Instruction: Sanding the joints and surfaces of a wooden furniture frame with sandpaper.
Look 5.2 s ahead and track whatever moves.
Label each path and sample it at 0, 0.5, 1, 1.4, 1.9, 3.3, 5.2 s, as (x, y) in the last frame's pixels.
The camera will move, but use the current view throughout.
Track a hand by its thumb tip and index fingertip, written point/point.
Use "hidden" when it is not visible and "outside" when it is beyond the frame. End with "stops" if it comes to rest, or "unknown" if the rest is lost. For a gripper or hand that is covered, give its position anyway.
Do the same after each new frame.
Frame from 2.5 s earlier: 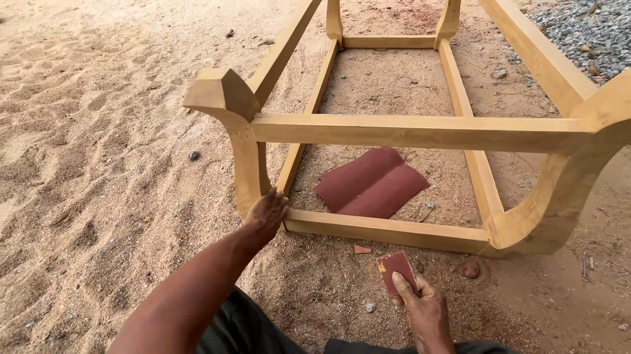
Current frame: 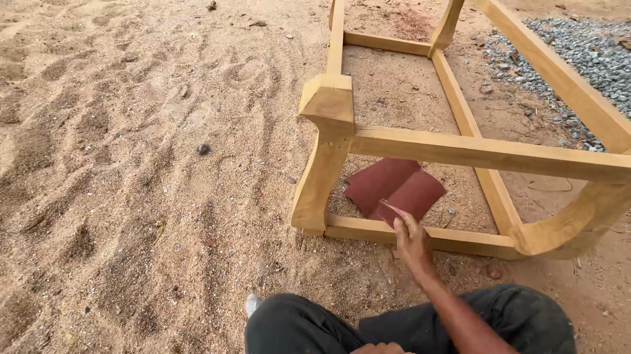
small folded red sandpaper piece: (391, 213) (418, 209) (382, 182) (398, 193) (408, 186) (352, 203) hidden
wooden furniture frame with curved legs: (434, 123) (434, 123) (434, 123) (434, 123) (434, 123) (434, 123) (405, 155)
right hand: (395, 224)/(391, 214) (425, 211)/(425, 194) (386, 180)/(385, 178) (402, 183)/(407, 176) (413, 191)/(410, 191) (346, 207)/(347, 206) (348, 219)/(349, 217)

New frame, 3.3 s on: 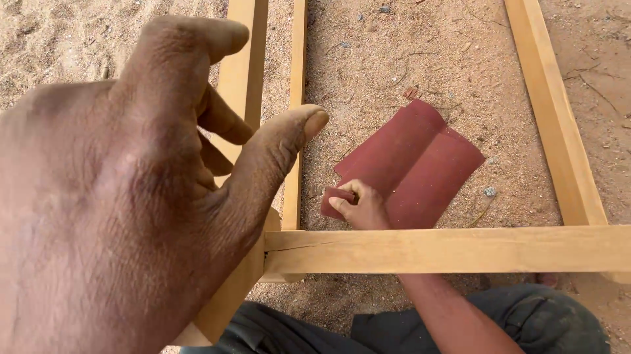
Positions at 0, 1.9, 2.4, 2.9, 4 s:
small folded red sandpaper piece: (336, 203) hidden hidden (331, 183) outside
wooden furniture frame with curved legs: (404, 177) (405, 137) (416, 134) (428, 130) (453, 70)
left hand: (284, 128)/(224, 46) (227, 103)/(194, 70) unknown
right hand: (327, 210)/(330, 206) (332, 227)/(334, 223) (328, 216)/(330, 213) (348, 183)/(346, 176) outside

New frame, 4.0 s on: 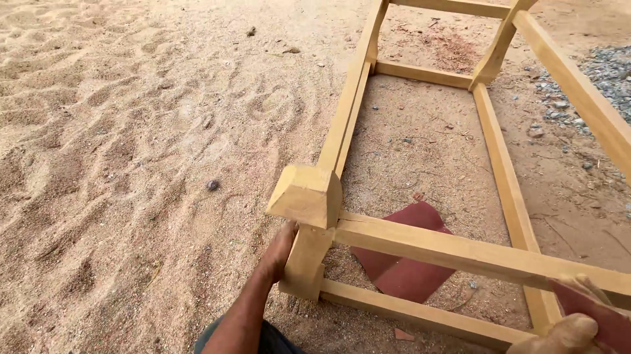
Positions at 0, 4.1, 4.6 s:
small folded red sandpaper piece: (592, 313) hidden outside
wooden furniture frame with curved legs: (444, 177) (468, 188) (438, 139)
left hand: (292, 220)/(310, 230) (359, 249)/(362, 234) (310, 202)/(310, 186)

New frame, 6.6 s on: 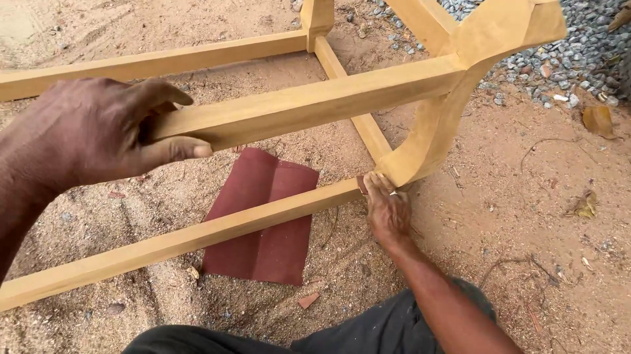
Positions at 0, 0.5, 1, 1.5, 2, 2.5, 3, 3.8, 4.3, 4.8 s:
small folded red sandpaper piece: (365, 184) (238, 224) (257, 218) (320, 195) (359, 189) (354, 189) (328, 205) (359, 186) (358, 179) (350, 190)
wooden furniture frame with curved legs: (256, 118) (249, 120) (232, 130) (261, 113) (263, 122) (263, 122) (262, 121) (271, 116) (268, 110) (260, 118)
left hand: (195, 151)/(171, 112) (221, 153)/(180, 132) (233, 153)/(184, 136) (207, 160)/(166, 138) (209, 164)/(170, 134) (205, 162)/(165, 133) (205, 162)/(156, 149) (207, 172)/(179, 137) (202, 172)/(169, 144) (206, 174)/(162, 152)
right hand: (370, 192)/(368, 178) (260, 227)/(249, 207) (277, 221)/(273, 202) (342, 199)/(333, 190) (356, 199)/(352, 190) (360, 190)/(354, 179) (357, 204)/(345, 188) (361, 206)/(355, 186) (368, 196)/(362, 178) (368, 198)/(359, 182)

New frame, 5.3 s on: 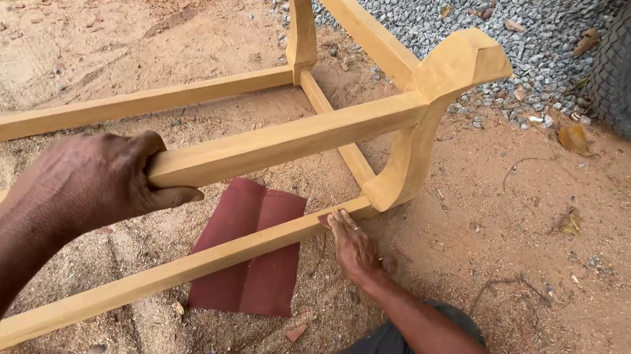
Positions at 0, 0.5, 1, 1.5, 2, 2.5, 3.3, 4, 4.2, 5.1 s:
small folded red sandpaper piece: (326, 219) (330, 219) (332, 211) (330, 209) (332, 206) (327, 210) (338, 211) (340, 208) (350, 205) (352, 198)
wooden furniture frame with curved legs: (246, 149) (248, 151) (250, 145) (246, 146) (248, 143) (250, 144) (252, 142) (250, 139) (250, 141) (248, 133)
left hand: (186, 202)/(139, 179) (181, 204)/(142, 165) (182, 199)/(148, 156) (181, 198)/(150, 153) (182, 196)/(149, 154) (181, 196)/(150, 149) (178, 192)/(150, 151) (179, 190)/(154, 154) (180, 193)/(152, 154) (180, 185)/(153, 150)
right hand: (346, 220)/(344, 207) (352, 215)/(345, 202) (356, 213)/(350, 200) (352, 210)/(348, 198) (353, 205)/(349, 195) (350, 210)/(343, 198) (363, 209)/(356, 196) (361, 213)/(359, 196) (362, 216)/(360, 201) (364, 211)/(354, 195)

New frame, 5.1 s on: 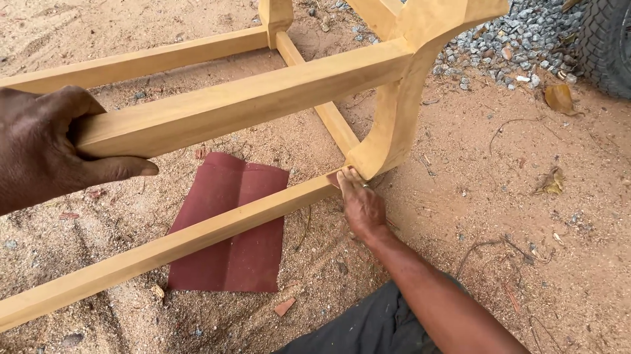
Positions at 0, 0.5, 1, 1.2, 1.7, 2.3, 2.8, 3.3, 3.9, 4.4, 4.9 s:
small folded red sandpaper piece: (335, 178) (335, 186) (305, 205) (279, 215) (302, 198) (291, 204) (271, 213) (265, 217) (260, 218) (273, 216) (291, 207)
wooden furniture frame with curved legs: (217, 110) (223, 116) (228, 125) (223, 119) (223, 116) (235, 121) (227, 119) stops
left hand: (142, 170)/(107, 131) (151, 176)/(109, 130) (159, 178)/(117, 134) (155, 176)/(107, 133) (163, 179)/(109, 131) (165, 180)/(115, 134) (162, 176)/(109, 132) (164, 175)/(107, 131) (164, 170)/(112, 128) (163, 167)/(113, 122) (168, 174)/(107, 123)
right hand: (348, 190)/(338, 175) (348, 200)/(338, 184) (322, 212)/(312, 192) (319, 213)/(299, 193) (316, 209)/(300, 192) (302, 216)/(291, 194) (304, 217)/(293, 195) (297, 223)/(286, 202) (295, 216)/(278, 200) (310, 217)/(291, 199) (327, 210)/(310, 191)

